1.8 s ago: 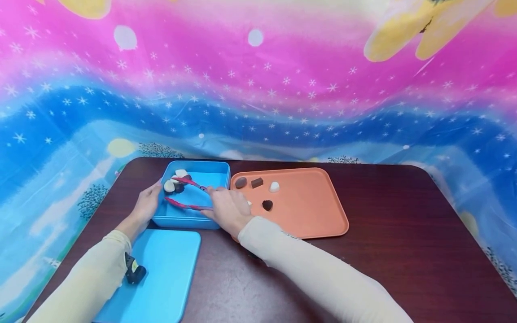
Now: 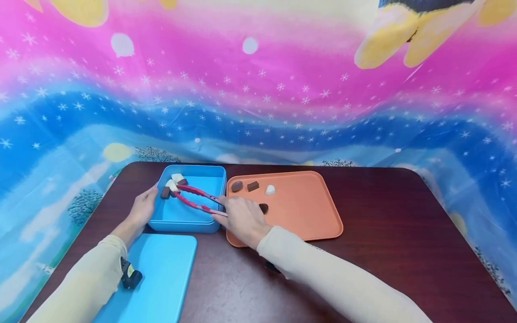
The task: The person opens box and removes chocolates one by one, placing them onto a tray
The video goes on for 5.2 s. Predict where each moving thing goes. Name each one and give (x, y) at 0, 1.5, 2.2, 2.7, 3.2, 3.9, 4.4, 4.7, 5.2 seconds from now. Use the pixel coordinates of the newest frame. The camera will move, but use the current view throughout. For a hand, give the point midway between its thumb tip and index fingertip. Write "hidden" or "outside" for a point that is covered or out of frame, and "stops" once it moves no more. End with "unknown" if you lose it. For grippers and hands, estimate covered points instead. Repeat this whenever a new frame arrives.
red-tipped metal tongs: (207, 202) (238, 210) (268, 217) (294, 221) (311, 217) (320, 213) (323, 213) (324, 210) (310, 204)
white half-moon chocolate: (173, 188) (200, 188) (231, 193) (257, 195) (276, 191) (288, 189) stops
right hand: (217, 210) (249, 218) (284, 226) (308, 230) (325, 226) (333, 221) (335, 220) (335, 217) (322, 210)

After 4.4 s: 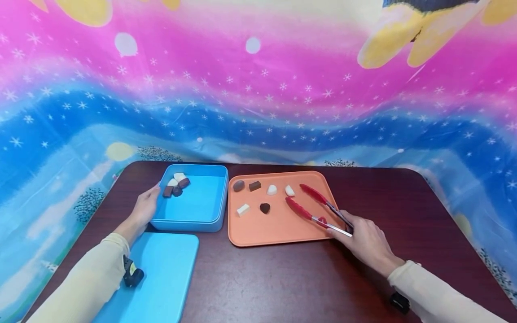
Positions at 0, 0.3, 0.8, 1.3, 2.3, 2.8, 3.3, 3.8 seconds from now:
red-tipped metal tongs: (325, 213) (325, 210) (312, 204) (292, 207) (259, 208) (243, 204) (227, 202) (215, 201)
right hand: (337, 220) (336, 217) (324, 210) (302, 212) (268, 215) (252, 213) (237, 209) (224, 207)

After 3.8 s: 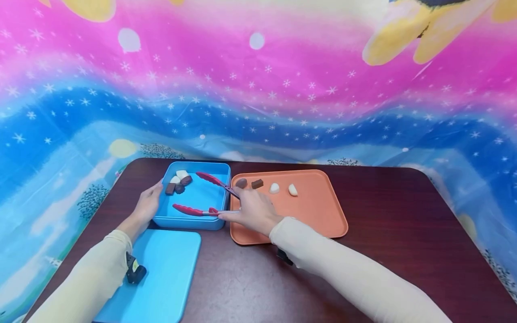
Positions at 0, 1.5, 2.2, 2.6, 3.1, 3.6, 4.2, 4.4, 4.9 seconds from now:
red-tipped metal tongs: (217, 199) (205, 193) (209, 192) (214, 194) (224, 194) (238, 191) (256, 195) (263, 196) (277, 203)
round dark chocolate: (179, 188) (180, 188) (181, 186) (183, 185) (190, 182) (203, 180) (219, 180) (224, 181) (237, 188)
right hand: (226, 205) (216, 205) (221, 202) (225, 201) (235, 203) (247, 200) (266, 202) (273, 203) (289, 210)

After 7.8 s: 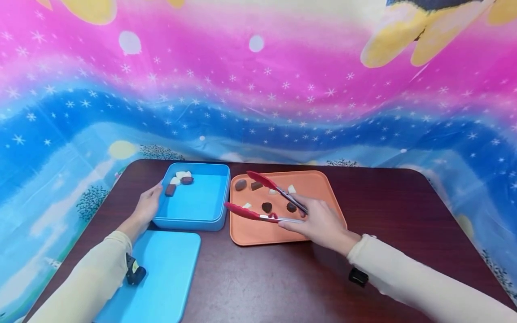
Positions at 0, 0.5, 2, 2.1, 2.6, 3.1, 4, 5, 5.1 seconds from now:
red-tipped metal tongs: (275, 203) (238, 198) (196, 194) (197, 195) (196, 200) (202, 197) (220, 199) (265, 215) (268, 216)
rectangular brown chocolate bar: (170, 189) (170, 189) (171, 189) (171, 189) (169, 195) (174, 191) (185, 187) (227, 199) (230, 200)
right hand: (284, 212) (247, 202) (207, 204) (207, 205) (206, 210) (210, 203) (228, 204) (278, 221) (281, 223)

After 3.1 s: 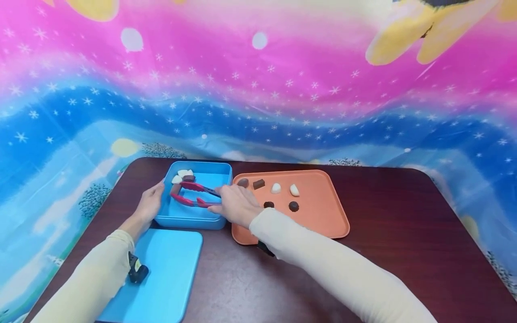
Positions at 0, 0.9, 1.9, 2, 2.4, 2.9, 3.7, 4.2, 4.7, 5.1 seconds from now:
red-tipped metal tongs: (204, 196) (222, 198) (268, 214) (270, 216) (282, 222) (293, 231) (295, 237) (295, 234) (293, 227) (283, 220)
rectangular brown chocolate bar: (176, 189) (187, 186) (229, 198) (232, 199) (243, 205) (254, 213) (257, 220) stops
right hand: (212, 202) (230, 203) (280, 221) (283, 223) (294, 228) (306, 236) (308, 244) (306, 239) (303, 233) (294, 224)

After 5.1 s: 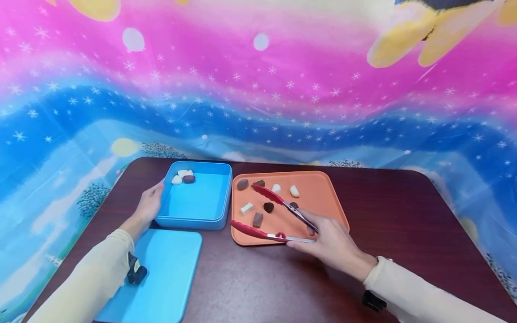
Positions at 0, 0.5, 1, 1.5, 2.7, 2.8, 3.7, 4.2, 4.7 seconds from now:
red-tipped metal tongs: (283, 221) (260, 211) (240, 201) (226, 195) (214, 188) (214, 188) (214, 188) (220, 186) (226, 190)
right hand: (294, 226) (269, 220) (249, 207) (233, 200) (221, 192) (221, 193) (222, 193) (229, 193) (235, 199)

